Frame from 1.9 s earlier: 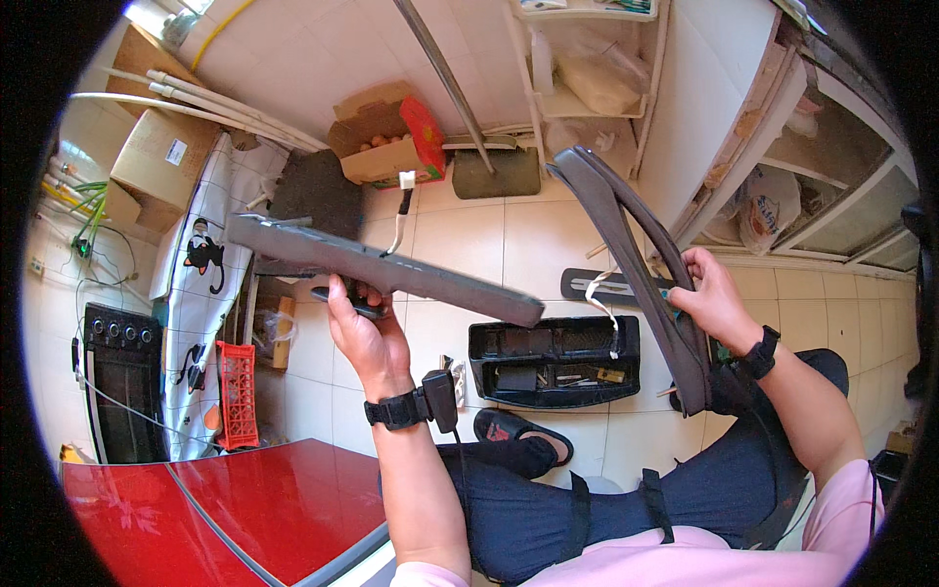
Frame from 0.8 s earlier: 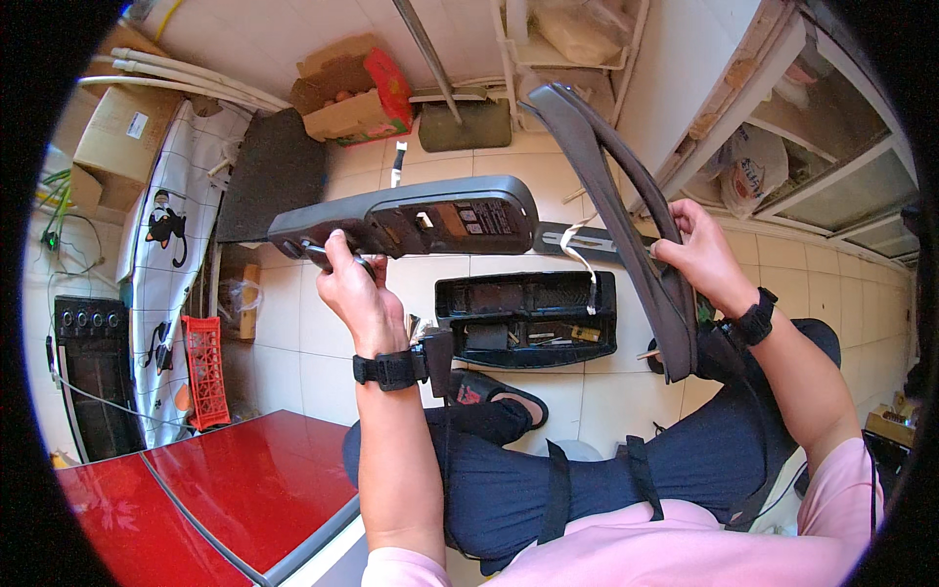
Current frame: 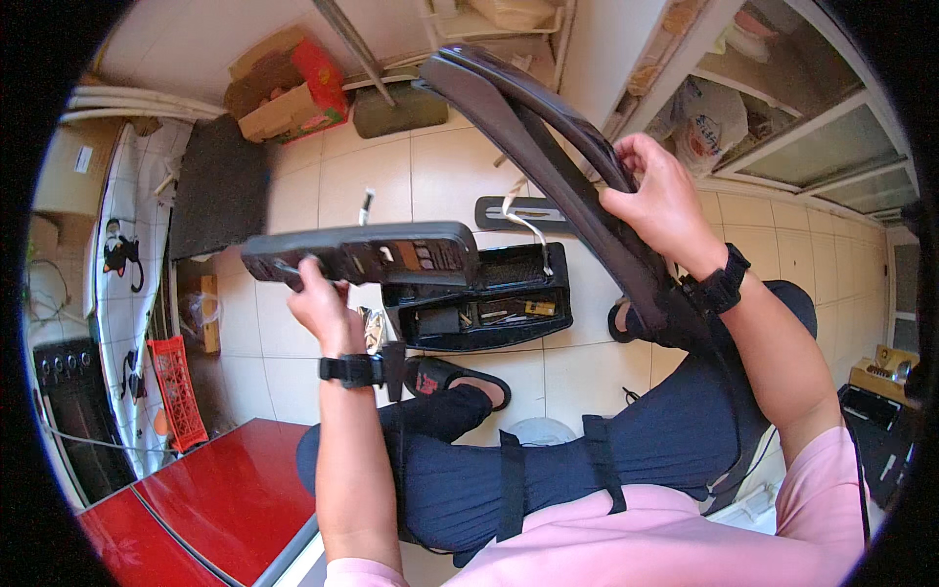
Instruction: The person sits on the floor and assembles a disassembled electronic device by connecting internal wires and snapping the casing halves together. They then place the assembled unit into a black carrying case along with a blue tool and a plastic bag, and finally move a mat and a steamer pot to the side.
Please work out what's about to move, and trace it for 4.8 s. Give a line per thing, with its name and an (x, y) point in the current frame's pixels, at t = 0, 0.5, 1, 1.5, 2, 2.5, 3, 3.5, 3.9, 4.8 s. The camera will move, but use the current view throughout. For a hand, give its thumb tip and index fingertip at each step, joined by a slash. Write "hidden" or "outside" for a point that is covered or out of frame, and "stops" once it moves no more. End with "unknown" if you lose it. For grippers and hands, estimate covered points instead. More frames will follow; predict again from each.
dark gray lock panel with knobs: (361, 257) (468, 281) (473, 280) (485, 292) (471, 281) (461, 282) stops
glossy black lock panel with handle: (565, 173) (544, 152) (529, 150) (517, 154) (528, 152) (527, 153) (510, 222) (476, 320) stops
left hand: (311, 257)/(322, 264) (447, 277)/(441, 295) (453, 278)/(455, 297) (466, 280)/(462, 303) (445, 270)/(443, 294) (445, 266)/(445, 294) (351, 272)/(357, 279) (166, 278)/(171, 273) (163, 280)/(168, 277) (178, 254)/(186, 252)
right hand: (609, 191)/(618, 159) (622, 188)/(630, 151) (610, 190)/(618, 154) (598, 187)/(605, 151) (609, 191)/(616, 154) (600, 192)/(608, 156) (559, 241)/(560, 206) (499, 323)/(489, 300) (488, 314)/(481, 305) (490, 321)/(488, 314)

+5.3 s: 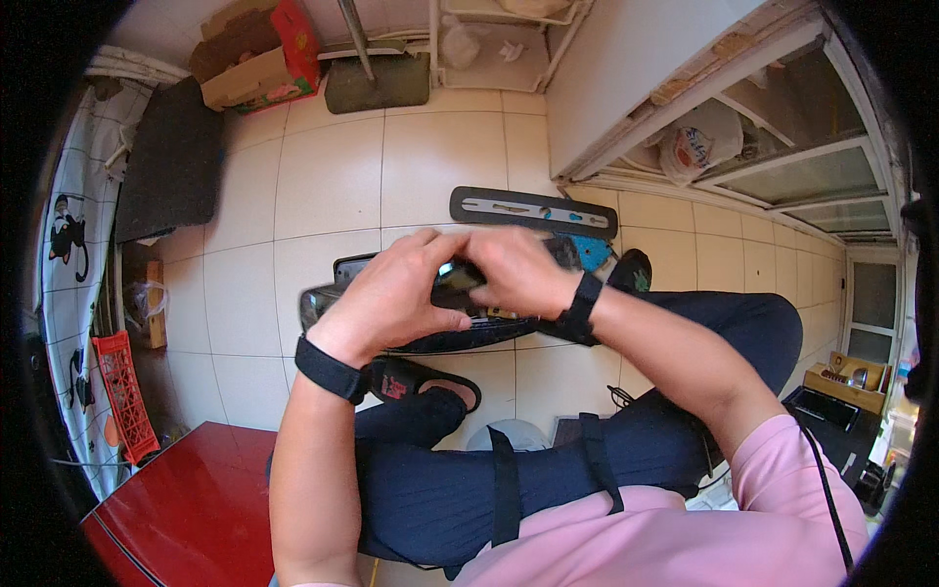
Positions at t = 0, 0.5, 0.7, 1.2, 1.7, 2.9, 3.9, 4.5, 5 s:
glossy black lock panel with handle: (448, 286) (386, 195) (289, 153) (182, 172) (190, 166) (166, 213) (170, 219) (160, 216) (165, 236)
long gray mounting plate: (534, 211) (534, 211) (527, 210) (531, 216) (534, 211) (458, 320) (490, 321) stops
blue metal plate: (590, 251) (590, 251) (590, 251) (590, 251) (590, 251) (590, 251) (571, 229) (567, 221) (423, 332)
left hand: (458, 300)/(465, 231) (341, 232)/(337, 188) (252, 217)/(241, 185) (180, 219)/(165, 206) (184, 217)/(172, 203) (148, 226)/(137, 219) (139, 237)/(136, 224) (136, 225)/(128, 215) (133, 226)/(123, 227)
right hand: (474, 286)/(464, 261) (566, 141)/(560, 124) (579, 225)/(582, 209) (551, 232)/(548, 202) (551, 235)/(556, 199) (472, 336)/(456, 301) (579, 263)/(601, 226) (572, 255)/(585, 247) (474, 350)/(465, 301)

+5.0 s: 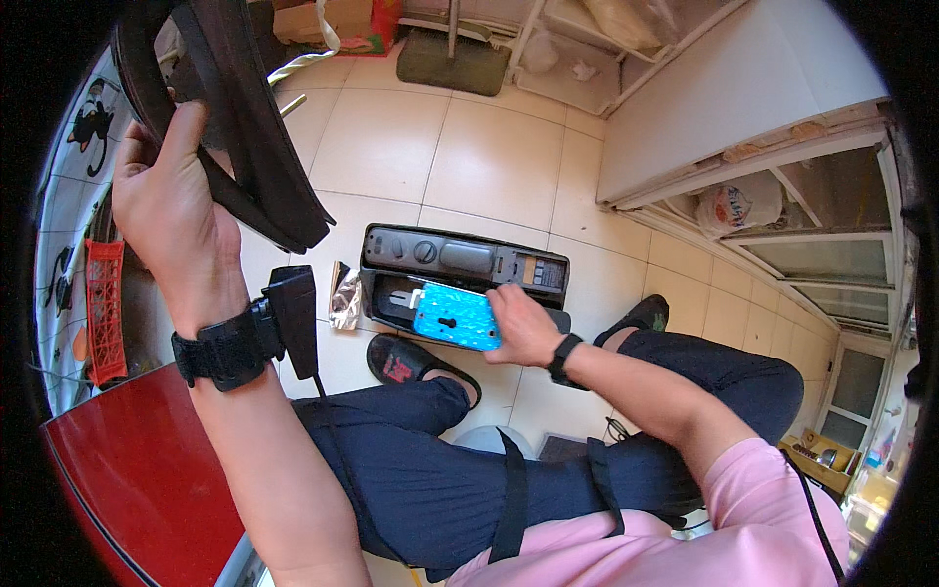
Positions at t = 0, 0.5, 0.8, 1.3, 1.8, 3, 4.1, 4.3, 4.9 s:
glossy black lock panel with handle: (223, 125) (208, 128) (204, 122) (277, 95) (486, 223) (466, 324) (472, 321) stops
blue metal plate: (458, 317) (428, 309) (425, 307) (434, 296) stops
silver foil zip bag: (345, 296) (345, 296) (345, 296) (345, 296) (345, 296) (345, 296) (345, 296) (345, 296) (312, 264)
left hand: (192, 98)/(177, 97) (178, 118)/(168, 114) (185, 117)/(176, 108) (261, 137)/(296, 104) (488, 250)/(481, 241) (467, 328)/(466, 322) (274, 119)/(280, 137) (212, 157)/(218, 171) (323, 281)/(320, 276)
right hand: (492, 348)/(494, 298) (452, 340)/(450, 290) (450, 337)/(449, 288) (503, 260)/(514, 228) (585, 343)/(588, 256) (536, 338)/(547, 303) (539, 343)/(564, 297) (542, 345)/(566, 295) (567, 323)/(591, 290)

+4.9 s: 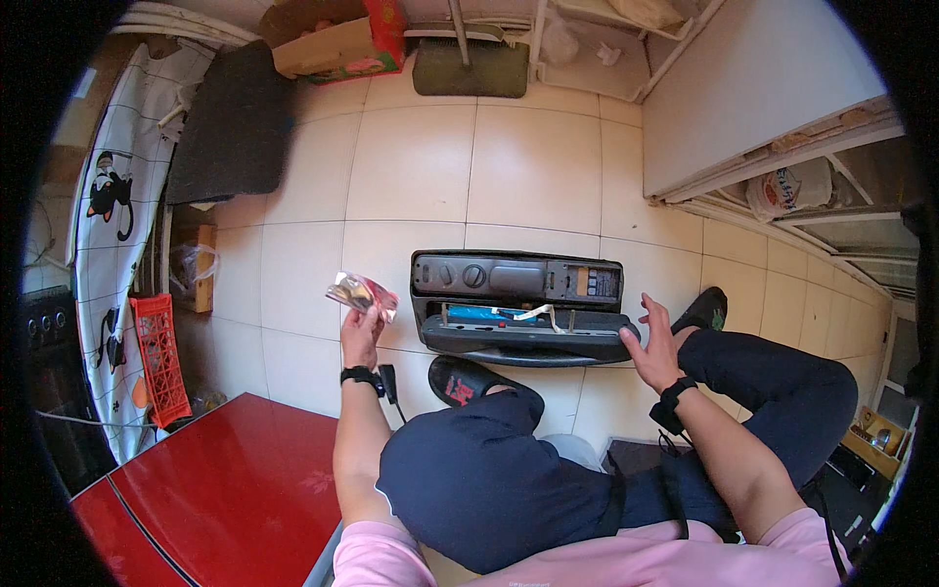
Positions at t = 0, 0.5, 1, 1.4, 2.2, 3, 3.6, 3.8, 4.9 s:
silver foil zip bag: (362, 296) (643, 375) (893, 408) (886, 378) hidden (447, 105) (384, 125) (346, 159) (325, 174)
left hand: (377, 309)/(373, 303) (447, 248)/(463, 253) (569, 281)/(575, 196) (615, 268)/(587, 268) unknown
right hand: (625, 332)/(646, 295) (578, 304)/(578, 240) (647, 263)/(630, 258) (718, 234)/(652, 238) (806, 210)/(757, 196) (635, 241)/(637, 229) (602, 251)/(603, 252) (586, 286)/(586, 287) (619, 267)/(615, 262)

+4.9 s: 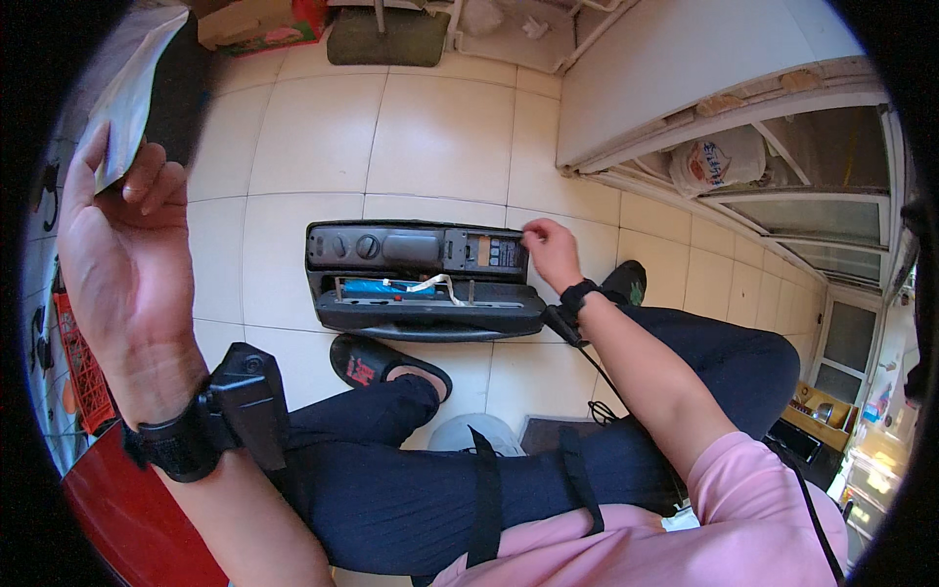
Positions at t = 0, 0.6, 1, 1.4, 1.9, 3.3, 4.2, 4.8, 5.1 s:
silver foil zip bag: (135, 100) (174, 68) (157, 91) (142, 90) (81, 181) (135, 116) (406, 137) (376, 243) (382, 289)
left hand: (99, 144)/(119, 135) (169, 69)/(197, 59) (141, 93)/(164, 84) (116, 120)/(130, 120) (120, 89)/(128, 81) (118, 136)/(142, 129) (406, 164)/(416, 148) (356, 245)/(359, 245) (368, 292)/(377, 290)
right hand: (526, 237)/(523, 232) (484, 258)/(488, 249) (484, 258)/(488, 252) (459, 295)/(462, 291) (456, 325)/(459, 320) (506, 267)/(497, 275) (494, 280)/(491, 289) (553, 315)/(553, 321) (567, 374)/(567, 381)

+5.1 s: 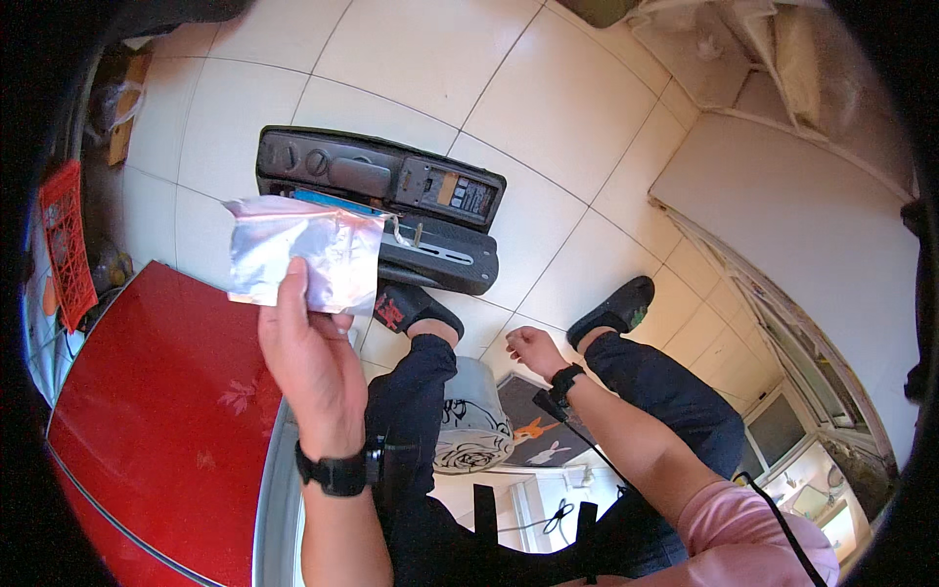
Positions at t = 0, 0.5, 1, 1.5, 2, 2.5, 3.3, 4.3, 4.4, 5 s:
silver foil zip bag: (305, 254) (500, 311) (544, 202) (514, 152) (343, 83) (95, 169) (69, 143) hidden hidden hidden
black plastic toolbox: (381, 208) (381, 208) (396, 215) (370, 217) (251, 219) (259, 219) (214, 229) hidden hidden hidden
left hand: (285, 262)/(302, 249) (490, 327)/(496, 337) (502, 257)/(526, 238) (450, 229)/(451, 213) (313, 238)/(327, 234) (283, 314)/(301, 281) (226, 313)/(232, 286) (156, 267)/(154, 242) (155, 266)/(153, 242) outside
right hand: (511, 335)/(508, 339) (529, 332)/(539, 341) (579, 229)/(573, 242) (554, 163)/(555, 180) (375, 72)/(389, 98) (90, 157)/(98, 161) unknown

